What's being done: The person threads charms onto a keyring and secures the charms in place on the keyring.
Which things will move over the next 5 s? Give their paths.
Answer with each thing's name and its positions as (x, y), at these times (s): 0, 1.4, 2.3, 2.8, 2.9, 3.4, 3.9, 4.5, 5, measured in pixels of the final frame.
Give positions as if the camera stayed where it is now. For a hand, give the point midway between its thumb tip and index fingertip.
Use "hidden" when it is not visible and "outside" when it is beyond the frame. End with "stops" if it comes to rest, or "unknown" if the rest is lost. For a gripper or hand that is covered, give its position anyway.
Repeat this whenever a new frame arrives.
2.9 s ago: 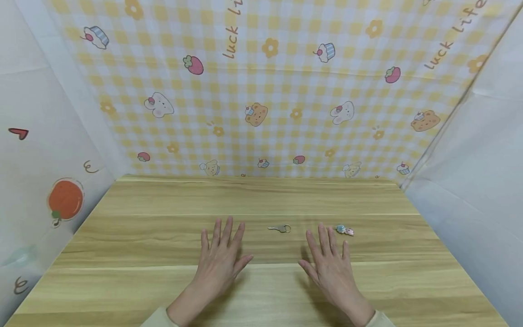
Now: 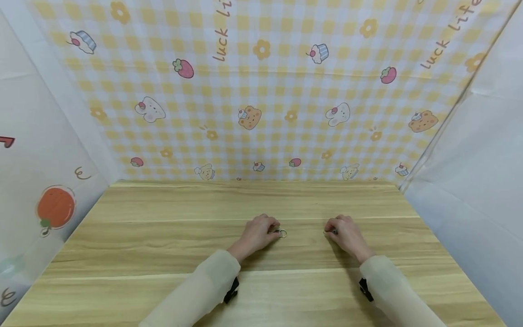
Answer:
metal key on keyring: (279, 233) (281, 234) (288, 240) (288, 241) (288, 242) (287, 244) (288, 243) (288, 239) (290, 236)
blue and pink charm with gold clasp: hidden (319, 243) (295, 245) (295, 243) (295, 243) (295, 247) (295, 248) (294, 246) (305, 248)
right hand: (325, 236) (311, 234) (291, 237) (292, 237) (292, 237) (292, 238) (292, 238) (293, 236) (292, 233)

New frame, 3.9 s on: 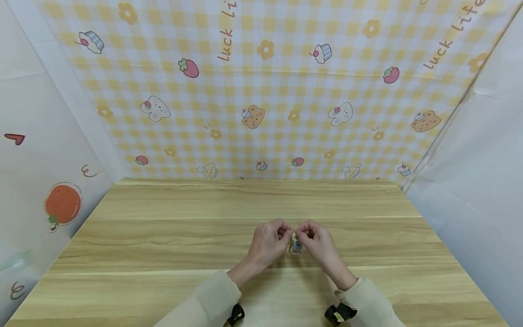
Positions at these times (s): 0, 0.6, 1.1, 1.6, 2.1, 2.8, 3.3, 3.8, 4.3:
blue and pink charm with gold clasp: (297, 246) (296, 244) (307, 246) (313, 234) (313, 247) (315, 234) stops

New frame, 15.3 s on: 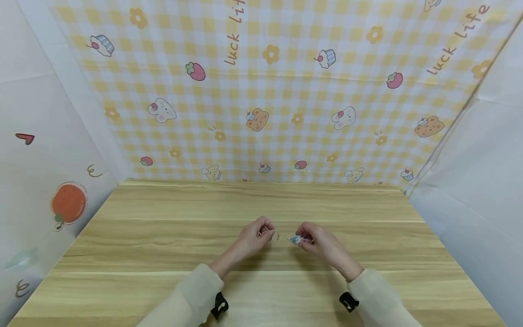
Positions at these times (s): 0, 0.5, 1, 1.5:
metal key on keyring: (270, 233) (267, 241) (264, 246) (264, 248)
blue and pink charm with gold clasp: (300, 240) (293, 246) stops
left hand: (270, 233) (266, 246) (262, 248) (262, 251)
right hand: (296, 242) (292, 249) stops

